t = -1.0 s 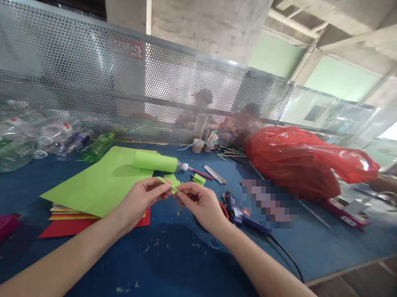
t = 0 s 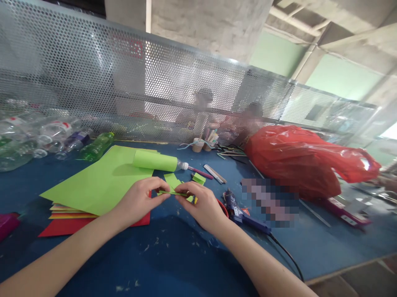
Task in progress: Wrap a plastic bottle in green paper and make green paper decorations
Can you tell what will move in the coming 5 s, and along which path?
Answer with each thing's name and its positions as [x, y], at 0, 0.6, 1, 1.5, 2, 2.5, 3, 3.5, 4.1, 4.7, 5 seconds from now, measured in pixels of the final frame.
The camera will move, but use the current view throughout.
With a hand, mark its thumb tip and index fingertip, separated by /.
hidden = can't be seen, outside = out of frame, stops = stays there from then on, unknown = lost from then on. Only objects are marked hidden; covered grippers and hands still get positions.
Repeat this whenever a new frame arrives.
narrow folded green paper strip: [172, 193] [171, 200] [169, 203] [191, 179] [187, 184] stops
small green paper scraps: hidden hidden [158, 187] [158, 187] [157, 189] [164, 191] [173, 195] [172, 201] hidden hidden hidden
left hand: [169, 194]/[169, 194] [168, 200]/[167, 203] [163, 202]/[162, 205] [159, 183]/[159, 181] [161, 191]/[163, 183] [162, 183]/[168, 182] [178, 197]/[172, 189] [176, 200]/[175, 196] [173, 187]/[174, 187] [170, 190]/[171, 192] [171, 192]/[171, 193]
right hand: [178, 197]/[175, 193] [176, 203]/[174, 203] [180, 205]/[175, 207] [199, 183]/[194, 181] [194, 189]/[190, 188] [193, 187]/[188, 183] [173, 203]/[170, 190] [174, 203]/[171, 203] [192, 179]/[191, 181] [196, 169]/[198, 166] [195, 169]/[195, 165]

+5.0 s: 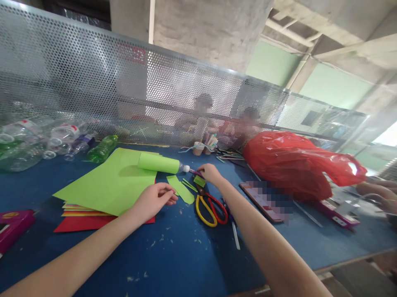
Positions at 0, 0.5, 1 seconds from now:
right hand: [196, 171]/[196, 168] [188, 188]/[186, 184] [190, 183]/[187, 182]

